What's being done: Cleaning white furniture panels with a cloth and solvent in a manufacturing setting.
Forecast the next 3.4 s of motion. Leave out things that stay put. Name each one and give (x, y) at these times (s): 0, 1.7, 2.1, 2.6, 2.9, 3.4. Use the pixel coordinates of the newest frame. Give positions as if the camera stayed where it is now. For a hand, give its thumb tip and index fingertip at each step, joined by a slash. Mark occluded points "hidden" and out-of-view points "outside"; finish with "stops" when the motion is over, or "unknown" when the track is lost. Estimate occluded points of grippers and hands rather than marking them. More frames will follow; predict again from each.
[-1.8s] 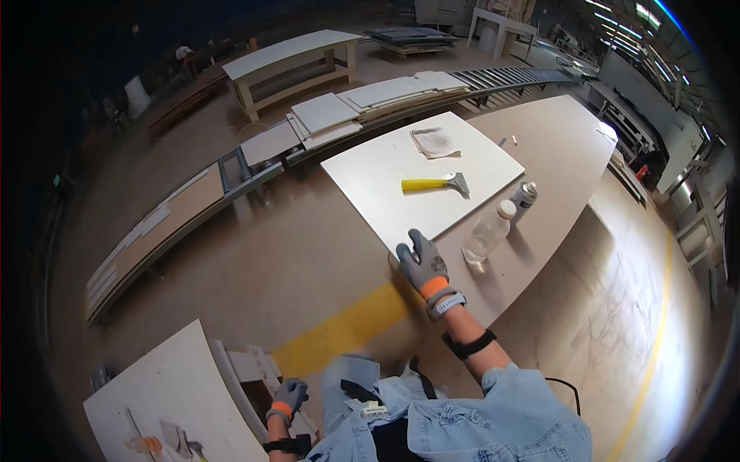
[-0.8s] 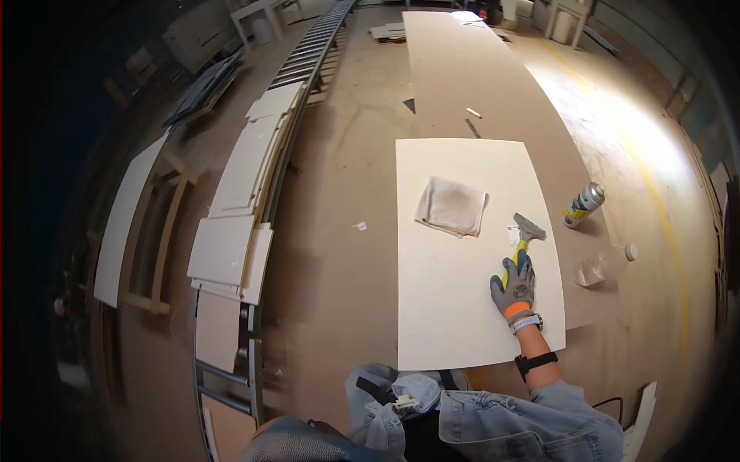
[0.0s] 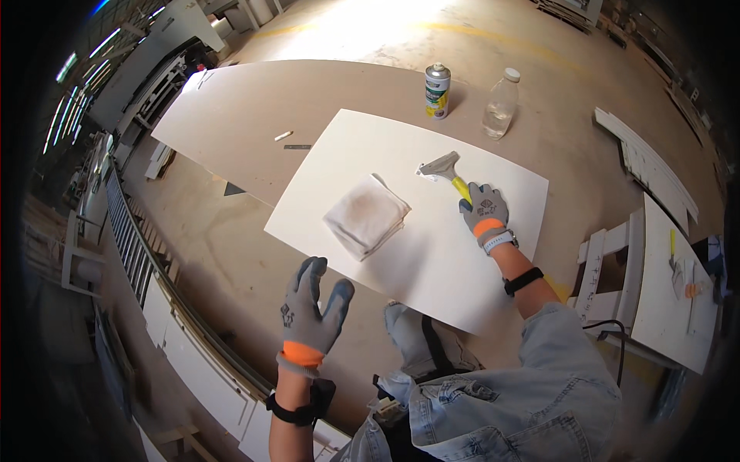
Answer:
white furniture panel: (410, 214) (410, 214) (410, 214) (410, 214) (410, 214) (417, 233)
stained white cloth: (367, 216) (227, 170) (219, 177) (300, 150) (327, 188) (541, 229)
yellow-handled scraper: (453, 180) (300, 115) (317, 85) stops
small white stick: (283, 136) (283, 136) (297, 110) (295, 103) stops
left hand: (351, 292)/(321, 264) (221, 178)/(227, 169) (212, 184)/(217, 178) (277, 143)/(298, 131) (315, 179)/(332, 167) (283, 235)/(283, 245)
right hand: (466, 205)/(475, 193) (286, 161)/(310, 138) (296, 115)/(318, 101) (339, 152)/(324, 137) (361, 197)/(354, 181) (515, 223)/(545, 232)

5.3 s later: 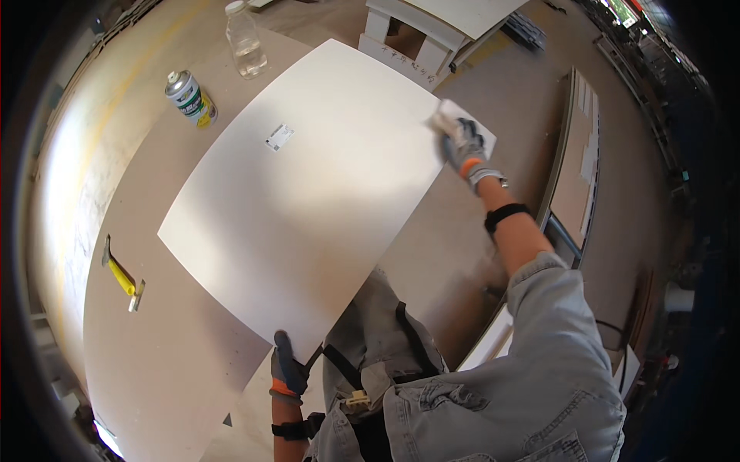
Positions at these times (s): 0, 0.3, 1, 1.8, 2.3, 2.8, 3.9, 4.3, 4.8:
white furniture panel: (324, 185) (303, 183) (297, 179) (315, 211) (306, 197) (297, 173) (332, 174) (256, 94) (251, 137)
stained white cloth: (453, 120) (329, 291) (290, 259) (311, 54) (300, 235) (389, 275) (463, 86) hidden hidden
left hand: (276, 336)/(296, 327) (270, 339)/(291, 325) (270, 337)/(280, 337) (266, 381)/(273, 380) (267, 369)/(272, 368) (324, 303)/(270, 315) (360, 319)/(340, 243) unknown
right hand: (424, 145)/(421, 125) (330, 321)/(312, 295) (305, 292)/(278, 267) (304, 75)/(301, 55) (329, 275)/(296, 263) (407, 245)/(388, 239) (475, 68)/(452, 64) outside (412, 8)/(396, 6)

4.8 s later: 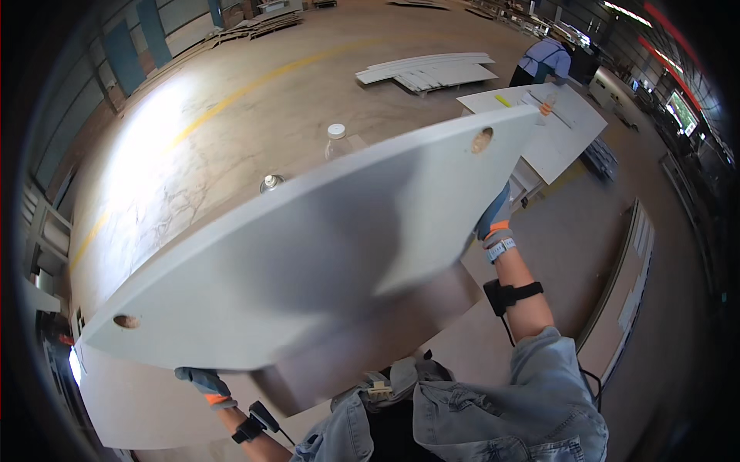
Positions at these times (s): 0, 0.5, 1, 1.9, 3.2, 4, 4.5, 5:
white furniture panel: (330, 254) (364, 321) (372, 348) (356, 318) (360, 313) (361, 311) (375, 315) (375, 315)
stained white cloth: hidden hidden hidden (498, 246) (450, 328) (434, 295) (453, 289) (468, 315)
left hand: (180, 362)/(179, 346) (229, 397)/(238, 401) (265, 427)/(276, 431) (275, 421)/(293, 416) (269, 416)/(279, 414) (281, 414)/(271, 417) (359, 313)/(314, 270) (347, 165)/(303, 164)
right hand: (497, 176)/(485, 168) (492, 260)/(491, 253) (501, 283)/(492, 285) (485, 259)/(485, 249) (434, 358)/(436, 332) (436, 294)/(419, 283) (492, 276)/(460, 264) (497, 299)/(468, 299)

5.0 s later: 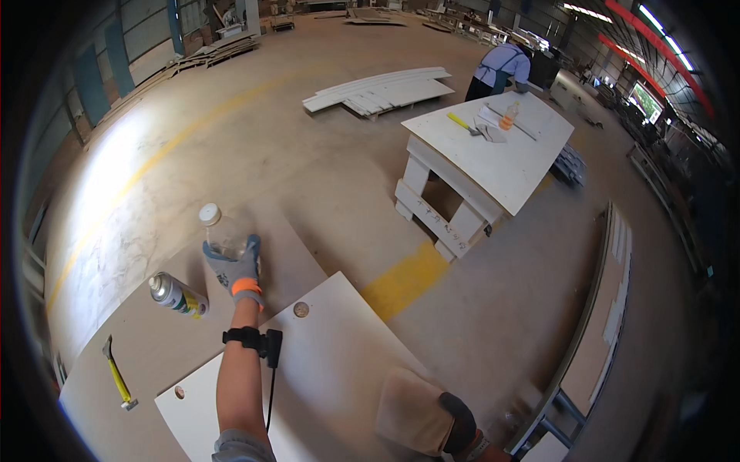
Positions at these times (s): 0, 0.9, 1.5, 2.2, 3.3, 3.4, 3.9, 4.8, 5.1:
stained white cloth: (413, 412) (431, 350) (420, 372) (417, 358) (483, 354) (475, 335) (311, 268) (415, 342) (424, 386)
clear plastic bottle: (225, 239) (353, 363) (356, 421) (348, 402) (238, 260) (248, 261) stops
left hand: (250, 237)/(204, 240) (311, 359)/(324, 313) (314, 388)/(347, 368) (305, 375)/(327, 357) (257, 265)/(218, 255) (256, 302)/(215, 290) (250, 446)/(216, 447) (250, 435)/(217, 432) (261, 438)/(221, 431)
right hand: (448, 393)/(413, 390) (485, 330)/(430, 311) (467, 343)/(411, 335) (458, 334)/(409, 325) (516, 341)/(487, 333) (496, 327)/(471, 316) (310, 294)/(318, 259) (414, 366)/(418, 331) (406, 415)/(416, 385)

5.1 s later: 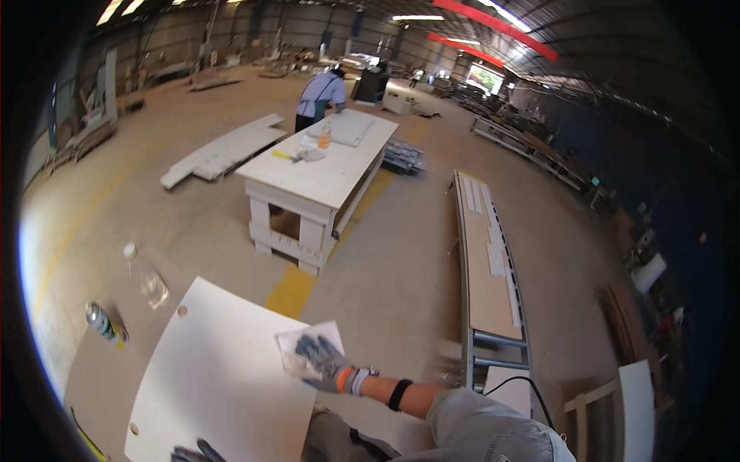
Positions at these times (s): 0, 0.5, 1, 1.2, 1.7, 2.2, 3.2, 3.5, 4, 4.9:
white furniture panel: (225, 387) (225, 387) (225, 387) (227, 401) (225, 416) stops
stained white cloth: (305, 348) (306, 339) (280, 440) (310, 328) outside (146, 459) (127, 447) (145, 450) (145, 435) (223, 292)
left hand: (205, 444)/(175, 453) outside outside outside outside outside outside outside outside outside
right hand: (306, 380)/(299, 350) (303, 368)/(295, 341) outside/(264, 455) (308, 349)/(298, 335) outside outside/(140, 457) outside/(120, 448) (161, 460)/(141, 447) (164, 456)/(143, 435) (233, 306)/(228, 282)

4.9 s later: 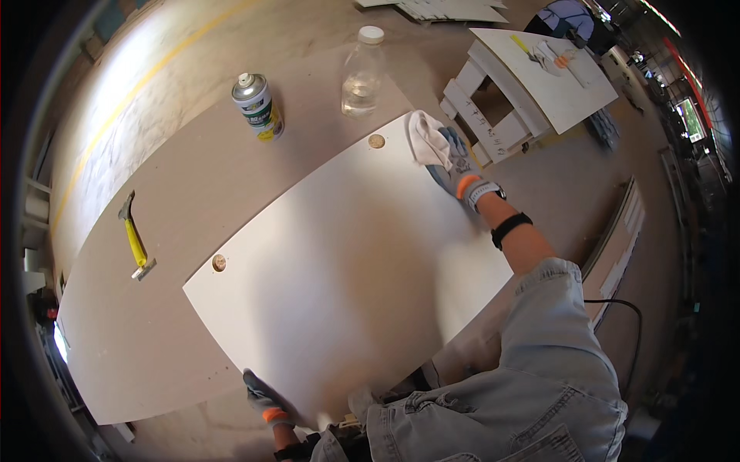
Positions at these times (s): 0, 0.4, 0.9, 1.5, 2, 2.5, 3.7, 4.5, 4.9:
white furniture panel: (353, 266) (353, 266) (353, 266) (353, 266) (353, 266) (353, 266) (348, 265) (364, 251) (364, 246)
stained white cloth: (428, 139) (507, 162) (545, 205) (408, 106) (439, 121) (242, 204) (256, 362) (502, 220) (320, 252)
left hand: (243, 374)/(259, 373) (241, 371)/(258, 368) (259, 365)/(275, 365) (256, 376)/(269, 376) (263, 370)/(271, 379) (271, 366)/(281, 380) (311, 406)/(304, 386) (275, 390)/(287, 376) (253, 367)/(269, 371)
right hand: (430, 159)/(438, 132) (529, 167)/(518, 152) (541, 204)/(539, 194) (397, 125)/(412, 101) (422, 140)/(442, 118) (241, 238)/(236, 204) (275, 397)/(253, 376) (486, 237)/(506, 214) (319, 290)/(309, 264)

